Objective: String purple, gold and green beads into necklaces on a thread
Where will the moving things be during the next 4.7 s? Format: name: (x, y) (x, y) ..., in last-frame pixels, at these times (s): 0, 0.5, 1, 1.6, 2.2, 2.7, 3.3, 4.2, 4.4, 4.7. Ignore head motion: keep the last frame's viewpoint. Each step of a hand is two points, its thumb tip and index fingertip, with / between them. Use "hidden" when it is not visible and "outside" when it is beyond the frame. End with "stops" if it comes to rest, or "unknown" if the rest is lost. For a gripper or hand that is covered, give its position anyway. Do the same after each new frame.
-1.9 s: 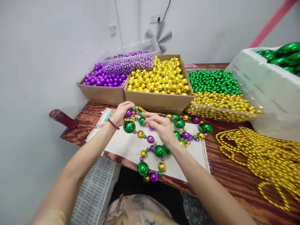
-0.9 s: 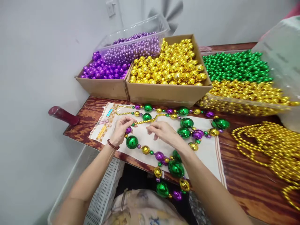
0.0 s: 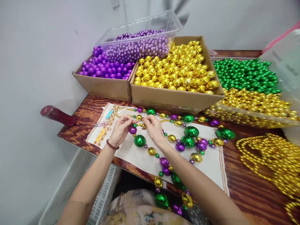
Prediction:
purple, gold and green bead necklace: (165, 162) (166, 159) (166, 157) stops
left hand: (133, 120)/(131, 120) (141, 120)/(138, 121) (141, 118)/(136, 118) (141, 121)/(136, 119) (140, 116)/(139, 118) (139, 112)/(136, 113) (142, 111)/(136, 112) (138, 115)/(134, 115) (139, 116)/(134, 116) (138, 118)/(133, 117)
right hand: (143, 118)/(144, 122) (139, 113)/(138, 116) (142, 120)/(143, 124) (142, 124)/(143, 129) (141, 116)/(140, 117) (154, 111)/(154, 113) (153, 116)/(153, 118) (139, 116)/(138, 117) (142, 117)/(141, 120) (140, 117)/(140, 120)

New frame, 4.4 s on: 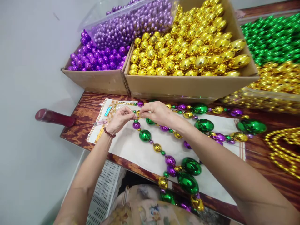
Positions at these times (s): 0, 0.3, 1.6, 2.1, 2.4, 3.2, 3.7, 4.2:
small pink thread snips: (101, 122) (101, 122) (101, 122) (101, 122) (101, 122) (96, 114) (132, 119) (131, 119)
left hand: (135, 114)/(131, 114) (135, 117)/(130, 115) (135, 116)/(130, 117) (129, 125)/(126, 125) (122, 123)/(120, 124) (122, 121)/(120, 122) (122, 117)/(120, 119) (123, 115)/(121, 118)
right hand: (140, 115)/(139, 118) (137, 114)/(138, 118) (144, 121)/(145, 122) (124, 116)/(126, 117) (112, 109)/(113, 110) (99, 115)/(99, 115) (134, 120)/(137, 121) (132, 121)/(133, 123)

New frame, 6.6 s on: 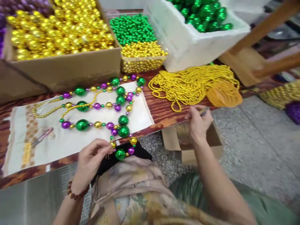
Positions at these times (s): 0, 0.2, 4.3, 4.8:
blue lighter: (202, 112) (193, 151) (134, 114) (76, 111)
left hand: (111, 145)/(110, 146) (167, 151)/(166, 155) (64, 138)/(64, 137) (69, 120)/(66, 121)
right hand: (189, 109)/(188, 109) (189, 143)/(190, 147) (120, 118)/(123, 116) (77, 114)/(79, 113)

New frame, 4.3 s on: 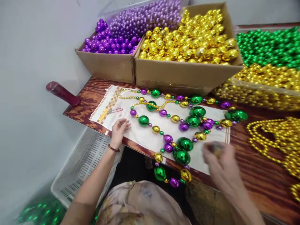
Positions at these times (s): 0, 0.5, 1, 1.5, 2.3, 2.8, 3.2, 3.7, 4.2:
purple, gold and green bead necklace: (168, 139) (168, 139) (169, 137) (171, 136) (177, 139) stops
blue lighter: (214, 149) (147, 107) (160, 105) (169, 125) (169, 97) (177, 93) (170, 99) (170, 96) (167, 100)
left hand: (128, 121)/(126, 120) (136, 110)/(131, 109) (141, 108)/(138, 104) (146, 104)/(147, 102) (150, 93)/(156, 98) (151, 97)/(159, 105) (150, 97)/(159, 107) (147, 98)/(158, 108) (147, 98)/(158, 108)
right hand: (191, 140)/(193, 140) (146, 109)/(147, 110) (156, 109)/(157, 109) (177, 126)/(173, 127) (161, 98)/(164, 104) (170, 92)/(170, 100) (168, 88)/(169, 104) (169, 98)/(166, 99) (165, 93)/(168, 107)

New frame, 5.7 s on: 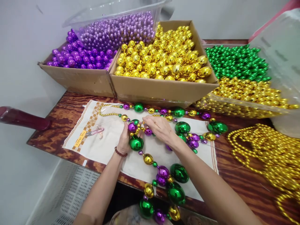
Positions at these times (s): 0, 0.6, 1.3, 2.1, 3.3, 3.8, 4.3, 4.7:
purple, gold and green bead necklace: (163, 172) (163, 171) (163, 171) (171, 174) (176, 183) (177, 181) (183, 192) outside
blue lighter: (144, 124) hidden hidden (185, 122) (239, 119) (231, 126) (239, 134) (239, 134)
left hand: (125, 119)/(142, 127) (126, 120)/(141, 129) (128, 119)/(137, 133) (129, 124)/(138, 123) (129, 138)/(129, 129) (132, 137)/(131, 129) (138, 141)/(135, 133) (143, 152)/(143, 142)
right hand: (144, 117)/(146, 128) (143, 119)/(147, 129) (143, 118)/(147, 129) (182, 123)/(177, 118) (231, 118)/(232, 118) (233, 124)/(230, 124) (217, 147)/(216, 146) (176, 154)/(172, 153)

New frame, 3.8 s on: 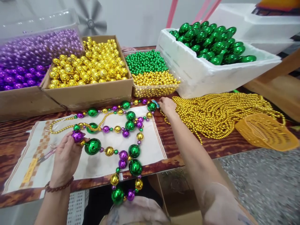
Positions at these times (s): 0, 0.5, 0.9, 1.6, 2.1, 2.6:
purple, gold and green bead necklace: (123, 155) (122, 159) (115, 179) outside hidden hidden
left hand: (73, 137)/(77, 131) (75, 138)/(77, 133) (62, 141)/(69, 135) unknown
right hand: (159, 102)/(159, 103) (154, 120)/(154, 120) (111, 135)/(113, 137) (103, 74)/(97, 84) unknown

